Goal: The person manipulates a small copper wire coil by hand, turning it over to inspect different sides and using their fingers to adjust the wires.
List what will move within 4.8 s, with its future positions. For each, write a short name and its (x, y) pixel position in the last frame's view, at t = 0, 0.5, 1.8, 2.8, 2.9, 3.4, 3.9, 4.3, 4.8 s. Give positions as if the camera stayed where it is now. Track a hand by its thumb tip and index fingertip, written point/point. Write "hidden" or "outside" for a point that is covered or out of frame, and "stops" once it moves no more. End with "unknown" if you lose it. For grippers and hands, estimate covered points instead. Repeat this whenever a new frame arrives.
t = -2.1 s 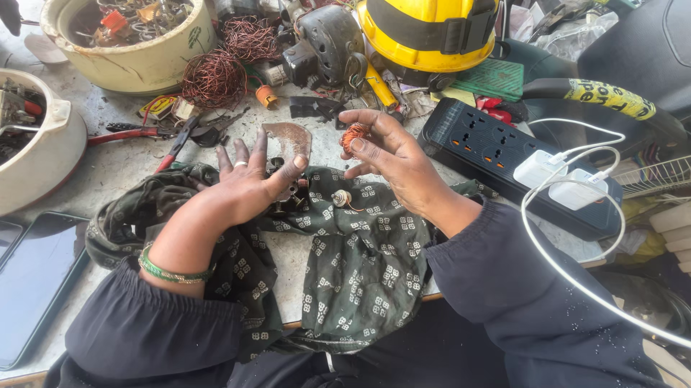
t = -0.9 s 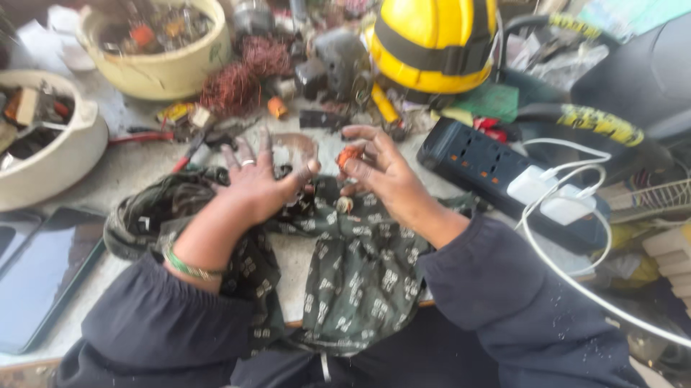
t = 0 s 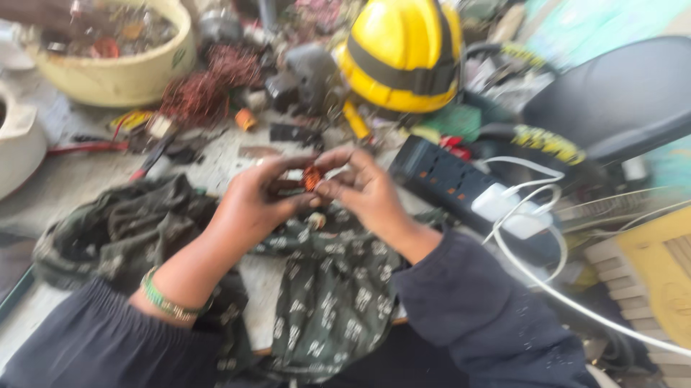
small copper wire coil: (312, 177) (300, 161) (303, 164) (311, 163) (312, 164) (324, 166) (311, 172) (306, 169) (320, 177)
left hand: (311, 200)/(313, 159) (288, 159)/(299, 143) (297, 176)/(302, 152) (306, 180)/(313, 151) (307, 181)/(313, 152) (315, 178)/(320, 151) (313, 187)/(316, 164) (307, 179)/(309, 158) (307, 186)/(314, 164)
right hand: (323, 185)/(323, 163) (326, 187)/(319, 179) (347, 159)/(338, 154) (328, 167)/(315, 135) (321, 187)/(309, 151) (336, 180)/(322, 174) (334, 178)/(329, 175) (319, 191)/(316, 191) (320, 197)/(309, 187)

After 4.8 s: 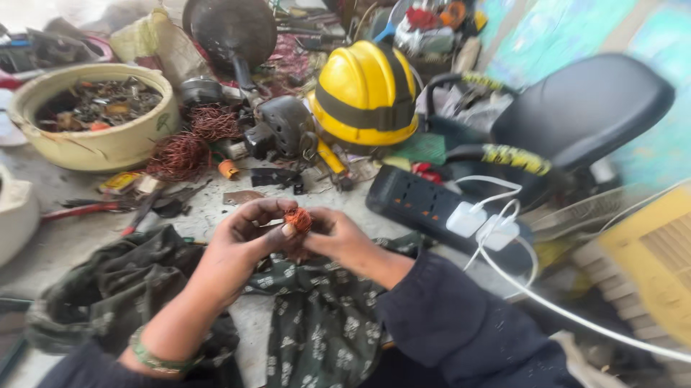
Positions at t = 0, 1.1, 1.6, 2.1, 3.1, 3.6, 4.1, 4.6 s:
small copper wire coil: (298, 220) (289, 227) (281, 219) (280, 204) (299, 227) (290, 213) (277, 205) (297, 214)
left hand: (285, 229)/(291, 209) (293, 240)/(298, 220) (288, 229)/(291, 216) (269, 211)/(268, 193) (293, 234)/(299, 207) (288, 227)/(292, 193) (280, 219)/(279, 190) (293, 231)/(292, 198)
right hand: (300, 238)/(290, 230) (316, 212)/(314, 208) (307, 219)/(304, 217) (300, 233)/(293, 216) (319, 220)/(301, 207) (309, 217)/(307, 213) (303, 235)/(296, 228) (308, 209)/(306, 207)

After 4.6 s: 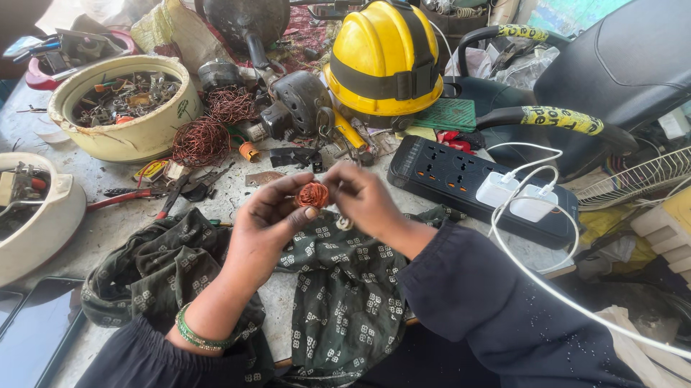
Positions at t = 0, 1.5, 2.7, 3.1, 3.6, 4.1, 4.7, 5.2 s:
small copper wire coil: (313, 195) (277, 178) (291, 182) (324, 209) (313, 202) (296, 194) (295, 191) (292, 185)
left hand: (310, 212)/(307, 179) (275, 192)/(279, 165) (288, 197)/(285, 168) (319, 228)/(322, 200) (310, 216)/(315, 195) (295, 204)/(302, 187) (294, 198)/(298, 186) (290, 197)/(291, 179)
right hand: (326, 189)/(323, 187) (314, 217)/(310, 212) (313, 222)/(304, 212) (329, 184)/(323, 177) (331, 187)/(324, 180) (319, 219)/(314, 211) (325, 222)/(316, 214) (316, 227)/(307, 218)

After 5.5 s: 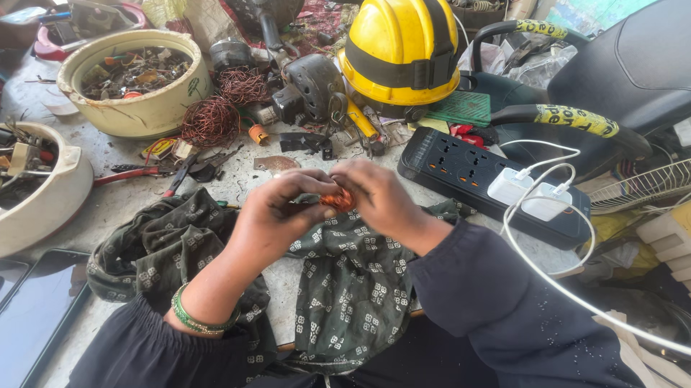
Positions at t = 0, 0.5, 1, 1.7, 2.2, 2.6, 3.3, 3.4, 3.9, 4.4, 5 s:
small copper wire coil: (338, 199) (334, 202) (325, 193) (316, 189) (326, 178) (319, 186) (306, 175) (305, 174) (274, 156) (265, 150) (318, 178)
small cream plastic bobbin: hidden hidden hidden hidden hidden hidden hidden hidden hidden (349, 171) (327, 192)
left hand: (327, 214)/(329, 192) (327, 218)/(328, 201) (324, 207)/(330, 193) (315, 199)/(316, 188) (310, 182)/(302, 147) (315, 204)/(311, 152) (314, 189)/(309, 161) (312, 188)/(306, 161) (277, 167)/(274, 141) (274, 163)/(264, 132) (320, 196)/(308, 171)
right hand: (341, 177)/(334, 168) (341, 176)/(338, 170) (341, 182)/(336, 176) (334, 213)/(332, 201) (336, 184)/(330, 165) (332, 198)/(320, 170) (331, 189)/(321, 176) (331, 193)/(319, 177) (346, 168)/(340, 157) (348, 182)/(337, 151) (338, 192)/(324, 163)

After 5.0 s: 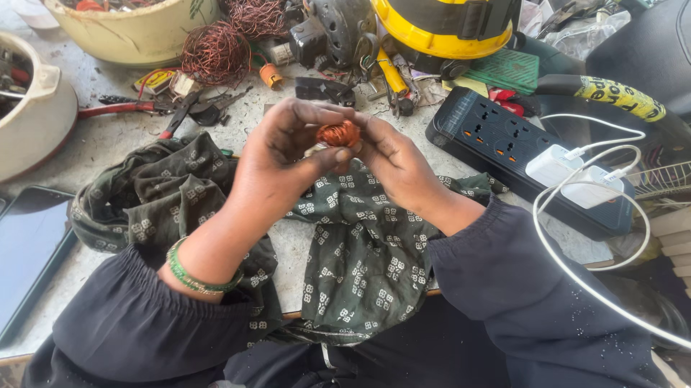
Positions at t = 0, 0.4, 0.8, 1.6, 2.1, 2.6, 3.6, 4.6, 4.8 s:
small copper wire coil: (339, 135) (321, 120) (353, 161) (345, 157) (337, 137) (343, 160) (295, 94) (330, 124) (335, 124)
small cream plastic bobbin: (347, 151) (327, 168) hidden hidden hidden (396, 134) hidden hidden hidden
left hand: (342, 156)/(332, 125) (332, 137)/(313, 118) (353, 179)/(349, 153) (340, 173)/(335, 149) (336, 159)/(326, 108) (339, 177)/(350, 146) (296, 111)/(291, 81) (329, 137)/(321, 110) (330, 135)/(324, 108)
right hand: (358, 153)/(345, 118) (343, 177)/(334, 167) (371, 134)/(371, 123) (382, 123)/(380, 117) (334, 184)/(330, 172) (369, 142)/(369, 128) (343, 175)/(338, 164) (351, 154)/(349, 110) (352, 147)/(348, 111)

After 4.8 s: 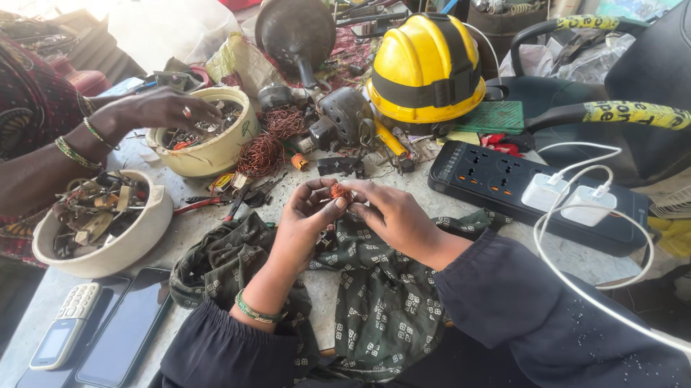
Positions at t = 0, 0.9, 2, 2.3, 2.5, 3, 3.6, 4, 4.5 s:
small copper wire coil: (340, 193) (336, 196) (360, 208) (361, 208) (362, 222) (342, 199) (338, 200) (334, 198) (352, 215)
left hand: (338, 201)/(333, 182) (334, 204)/(327, 188) (353, 221)/(351, 198) (357, 221)/(357, 198) (356, 233)/(354, 201) (340, 210)/(337, 177) (341, 214)/(336, 186) (338, 209)/(332, 185) (352, 222)/(356, 201)
right hand: (355, 208)/(345, 183) (358, 200)/(358, 190) (368, 195)/(365, 193) (364, 196)/(364, 191) (360, 199)/(361, 193) (350, 221)/(343, 217) (351, 224)/(346, 217) (355, 215)/(353, 205) (364, 199)/(363, 193)

